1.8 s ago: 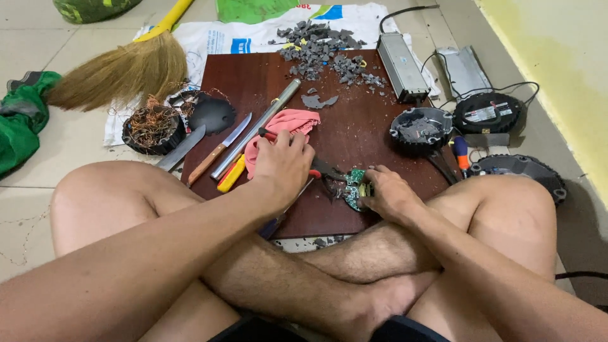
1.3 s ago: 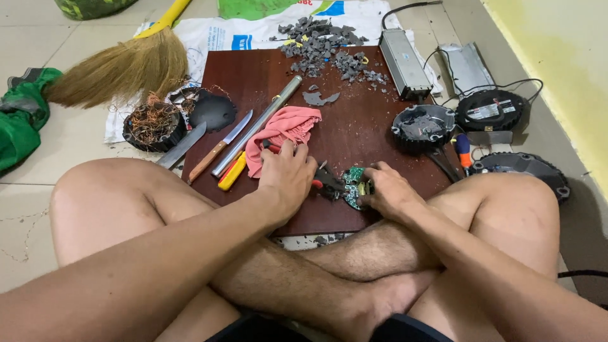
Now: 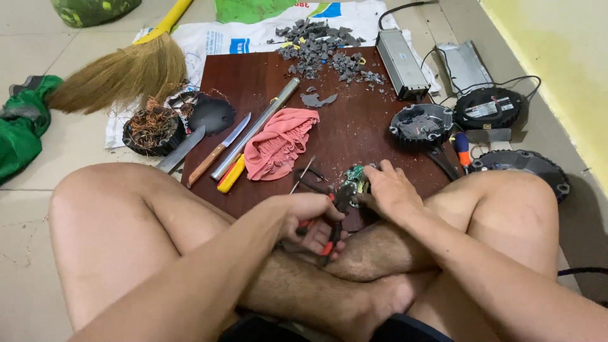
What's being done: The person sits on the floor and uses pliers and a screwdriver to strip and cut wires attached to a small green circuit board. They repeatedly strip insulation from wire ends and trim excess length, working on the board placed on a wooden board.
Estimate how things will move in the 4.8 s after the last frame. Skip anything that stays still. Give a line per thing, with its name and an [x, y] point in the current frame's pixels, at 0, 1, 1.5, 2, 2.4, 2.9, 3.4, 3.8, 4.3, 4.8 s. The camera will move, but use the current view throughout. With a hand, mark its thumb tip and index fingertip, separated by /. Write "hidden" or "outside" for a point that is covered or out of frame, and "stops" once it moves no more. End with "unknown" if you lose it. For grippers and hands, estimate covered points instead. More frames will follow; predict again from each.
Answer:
red and black pliers: [329, 215] [321, 191] [322, 181] [321, 182] [321, 183] [314, 183] [320, 180] [323, 180] [326, 185] [328, 172]
green circuit board: [356, 184] [360, 169] stops
small copper-wound component: hidden [371, 162] [368, 165] [368, 166] [366, 169] [361, 173] [358, 178] [357, 181] hidden hidden
left hand: [338, 219]/[340, 229] [307, 208]/[311, 190] [306, 195]/[312, 167] [306, 200]/[314, 171] [304, 197]/[313, 172] [304, 196]/[309, 165] [314, 191]/[316, 163] [310, 192]/[319, 164] [315, 192]/[313, 175] [333, 184]/[326, 186]
right hand: [361, 197]/[369, 181] [385, 159]/[381, 154] [375, 166]/[372, 160] [374, 167]/[373, 161] [371, 170]/[370, 164] [366, 170]/[370, 168] [359, 176]/[366, 173] [359, 180]/[366, 175] [361, 166]/[365, 171] [306, 249]/[296, 229]

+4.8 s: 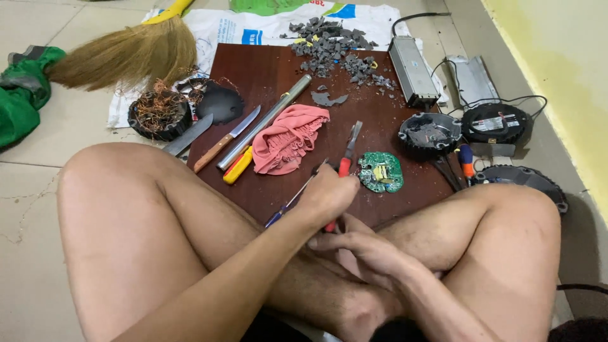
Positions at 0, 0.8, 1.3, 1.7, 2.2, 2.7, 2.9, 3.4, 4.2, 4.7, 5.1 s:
red and black pliers: [343, 171] [337, 177] [335, 187] [336, 180] [339, 182] [334, 195] [332, 197] [331, 195] [326, 174] [327, 173] [332, 175]
small copper-wound component: hidden hidden hidden [373, 191] [376, 189] [373, 179] [368, 182] [367, 181] [348, 197] [353, 192] [364, 189]
left hand: [347, 184]/[338, 185] [341, 196]/[335, 201] [324, 197]/[322, 189] [316, 187]/[326, 167] [323, 194]/[339, 166] [321, 203]/[320, 189] [318, 206]/[319, 193] [316, 203]/[314, 197] [343, 196]/[336, 193] [356, 194]/[343, 190] [362, 192]/[349, 188]
right hand: [319, 244]/[308, 225] [316, 231]/[313, 223] [370, 184]/[359, 180] [381, 188]/[373, 188] [384, 187]/[376, 186] [383, 184]/[384, 176] [380, 184]/[382, 176] [371, 183]/[377, 177] [346, 203]/[354, 194] [356, 193]/[364, 190] [368, 189]/[381, 186]

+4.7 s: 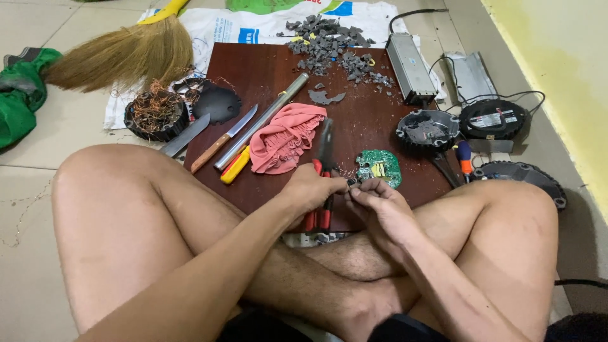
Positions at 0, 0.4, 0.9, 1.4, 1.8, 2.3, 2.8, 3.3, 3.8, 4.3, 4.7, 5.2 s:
red and black pliers: [322, 170] [328, 172] [316, 172] [314, 173] [314, 178] [307, 172] [275, 180] stops
small copper-wound component: [349, 189] [360, 186] [344, 190] [342, 193] [349, 190] [345, 190] [339, 186] [331, 196] [335, 190] [335, 193] [337, 197] [338, 198]
left hand: [352, 191]/[339, 187] [358, 189]/[345, 185] [341, 189]/[334, 186] [336, 188]/[330, 184] [341, 192]/[333, 192] [336, 181]/[326, 185] [303, 182]/[299, 169] [324, 189]/[326, 196] [323, 194]/[325, 188] [328, 197]/[332, 193] [329, 200]/[334, 198] [329, 204]/[328, 200]
right hand: [352, 190]/[361, 186] [364, 185]/[377, 182] [350, 194]/[349, 185] [344, 204]/[343, 202] [359, 188]/[358, 183] [344, 197]/[342, 195] [339, 193]/[339, 185] [330, 199]/[329, 188] [341, 193]/[336, 195] [342, 193]/[336, 196] [340, 199]/[335, 204] [342, 199]/[340, 198]

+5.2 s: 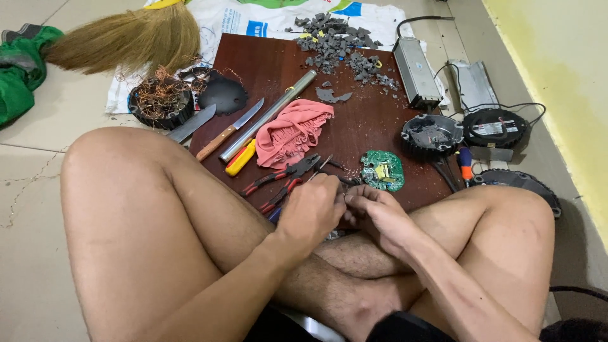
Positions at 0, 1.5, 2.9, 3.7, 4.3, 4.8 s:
left hand: [336, 200]/[334, 196] [323, 195]/[327, 197] [331, 196]/[328, 199] [336, 200]/[332, 203] [328, 195]/[327, 197] [329, 196]/[329, 200]
right hand: [347, 196]/[345, 195] [344, 204]/[345, 200] [339, 200]/[338, 198] [347, 194]/[340, 198] [340, 203]/[330, 200] [345, 195]/[342, 192]

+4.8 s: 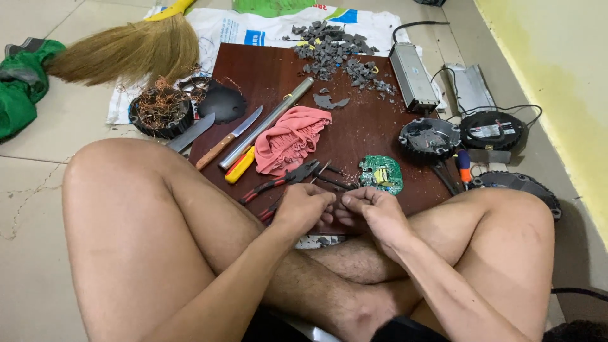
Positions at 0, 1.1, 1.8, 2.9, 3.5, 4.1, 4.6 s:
left hand: [331, 202]/[331, 206] [332, 201]/[327, 198] [330, 203]/[334, 200] [337, 203]/[333, 191] [338, 203]/[341, 197] [328, 195]/[326, 183] [334, 204]/[331, 192]
right hand: [346, 201]/[344, 198] [347, 195]/[341, 181] [343, 202]/[343, 207] [353, 201]/[344, 210] [349, 201]/[348, 207] [344, 197]/[339, 192] [343, 207]/[337, 195]

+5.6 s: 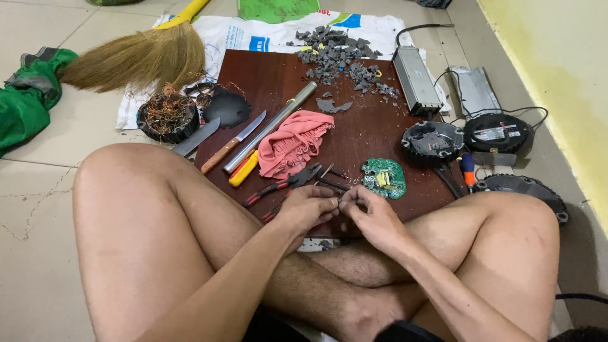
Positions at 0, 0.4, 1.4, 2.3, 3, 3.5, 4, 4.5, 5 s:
left hand: [339, 204]/[331, 196] [341, 205]/[337, 201] [336, 200]/[336, 196] [342, 208]/[335, 198] [341, 203]/[340, 201] [344, 204]/[347, 210] [339, 204]/[343, 211] [339, 204]/[342, 215] [341, 198]/[342, 197]
right hand: [341, 206]/[338, 207] [344, 203]/[341, 197] [347, 197]/[337, 201] [350, 196]/[344, 205] [352, 201]/[355, 208] [350, 202]/[360, 208] [353, 202]/[359, 211] [356, 209]/[343, 219] [351, 198]/[346, 210]

